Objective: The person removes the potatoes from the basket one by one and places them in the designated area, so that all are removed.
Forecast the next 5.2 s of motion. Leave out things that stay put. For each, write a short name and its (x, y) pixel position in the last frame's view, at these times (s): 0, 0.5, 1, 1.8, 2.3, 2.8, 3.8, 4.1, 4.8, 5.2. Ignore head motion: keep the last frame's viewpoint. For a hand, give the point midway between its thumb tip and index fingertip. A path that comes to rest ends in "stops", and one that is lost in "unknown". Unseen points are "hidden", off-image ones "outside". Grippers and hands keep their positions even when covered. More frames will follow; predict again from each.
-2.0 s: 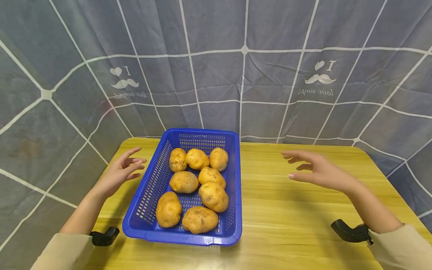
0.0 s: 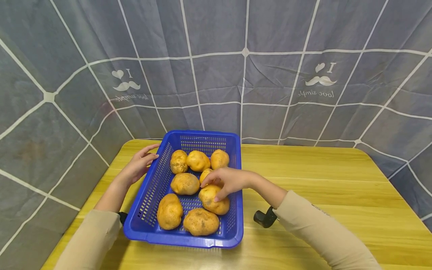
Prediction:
large oval potato with a dark blemish: (214, 200) (213, 202) (214, 201) (211, 199) (210, 195) (216, 180) (235, 165) (244, 163) (259, 160) (263, 161)
right hand: (206, 196) (206, 199) (205, 201) (204, 197) (204, 189) (212, 173) (234, 157) (243, 156) (259, 153) (263, 154)

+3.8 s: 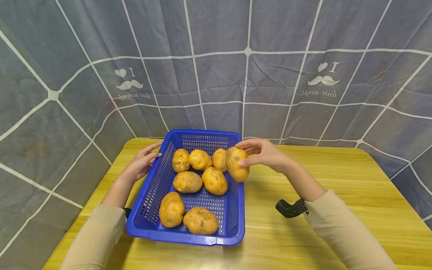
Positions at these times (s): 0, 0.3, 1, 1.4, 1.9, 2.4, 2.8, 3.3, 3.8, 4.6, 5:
large oval potato with a dark blemish: (237, 164) (246, 162) (261, 159) (264, 160) (265, 162) (264, 158) (261, 154) (259, 152) stops
right hand: (236, 156) (245, 155) (261, 153) (265, 154) (266, 155) (264, 151) (263, 147) (260, 144) (258, 145) (262, 140) (259, 140)

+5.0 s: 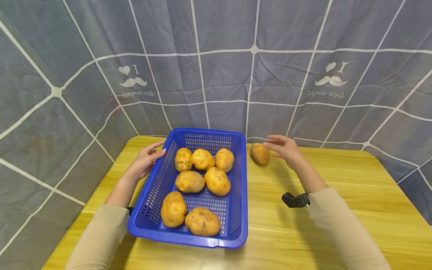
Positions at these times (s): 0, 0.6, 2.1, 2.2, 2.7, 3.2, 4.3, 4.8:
smooth golden potato: (217, 181) (217, 181) (217, 181) (217, 181) (217, 186) (215, 188) (214, 193) (213, 192)
right hand: (264, 141) (249, 143) (210, 165) (210, 167) (209, 175) (206, 184) (204, 189) (203, 186)

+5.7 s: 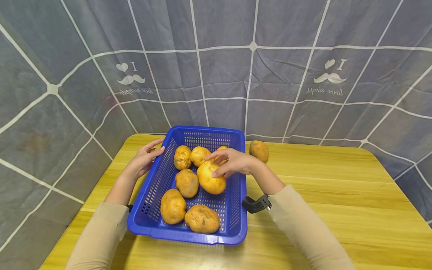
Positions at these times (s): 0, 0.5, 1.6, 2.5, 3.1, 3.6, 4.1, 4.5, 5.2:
smooth golden potato: (211, 177) (216, 173) (238, 162) (258, 164) (271, 170) (277, 172) (281, 174) (281, 174) (282, 164)
right hand: (206, 169) (212, 163) (237, 152) (258, 156) (271, 161) (278, 163) (283, 166) (284, 165) (286, 156)

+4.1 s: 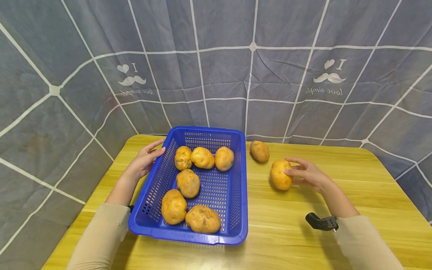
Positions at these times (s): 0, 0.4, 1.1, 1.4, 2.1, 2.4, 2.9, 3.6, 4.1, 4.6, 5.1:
smooth golden potato: (281, 174) (281, 173) (283, 164) (282, 158) (279, 152) stops
right hand: (284, 166) (284, 165) (286, 156) (285, 150) (281, 145) (281, 144) (282, 143) (288, 139) (281, 142) (263, 141) (241, 143)

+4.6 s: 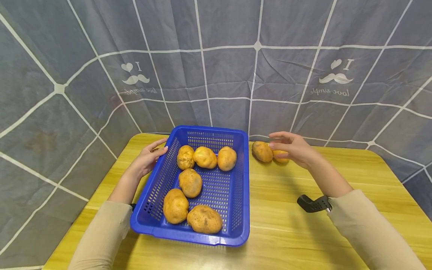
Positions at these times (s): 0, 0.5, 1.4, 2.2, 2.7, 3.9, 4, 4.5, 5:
right hand: (267, 142) (244, 143) (198, 151) (187, 164) (186, 171) (185, 178) (185, 178) (185, 175) (182, 173)

